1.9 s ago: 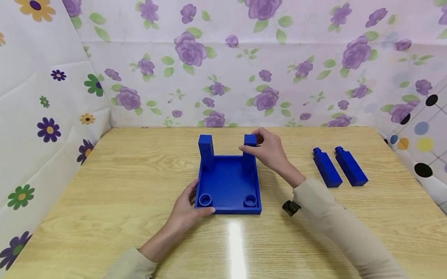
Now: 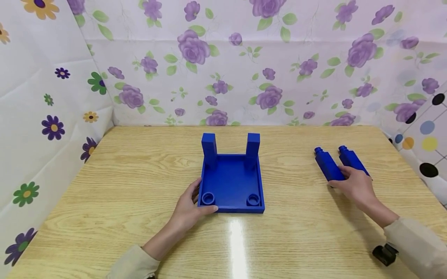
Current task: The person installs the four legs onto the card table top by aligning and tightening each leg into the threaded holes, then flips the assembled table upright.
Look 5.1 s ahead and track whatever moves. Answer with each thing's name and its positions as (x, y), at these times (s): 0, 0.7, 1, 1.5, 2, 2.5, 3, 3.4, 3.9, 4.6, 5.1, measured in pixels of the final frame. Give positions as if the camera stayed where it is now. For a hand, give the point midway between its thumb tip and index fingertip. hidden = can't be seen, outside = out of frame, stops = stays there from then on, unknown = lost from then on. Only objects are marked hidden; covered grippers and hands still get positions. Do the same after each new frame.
blue table leg: (329, 166) (322, 154) (315, 155) (306, 155) (280, 156) (249, 163) (220, 175) (204, 183) stops
right hand: (328, 173) (326, 156) (321, 152) (310, 146) (282, 142) (244, 151) (212, 163) (196, 172) (196, 176) (201, 178) (200, 179)

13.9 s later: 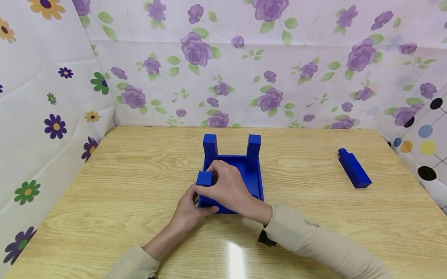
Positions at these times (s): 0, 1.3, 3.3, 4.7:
blue table leg: (355, 169) (355, 169) (351, 165) (312, 153)
right hand: (199, 182) (263, 152) (350, 172) (323, 146)

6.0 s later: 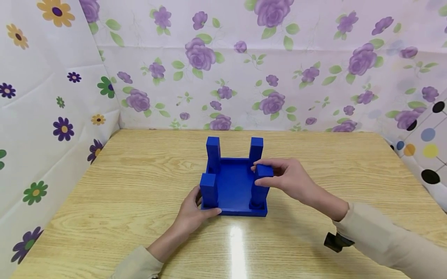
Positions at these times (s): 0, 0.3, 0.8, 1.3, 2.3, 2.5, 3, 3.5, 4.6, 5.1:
right hand: (251, 172) (248, 179) (252, 176) (253, 182) (251, 183) (252, 177) (253, 179) (253, 182) (251, 184) (251, 179)

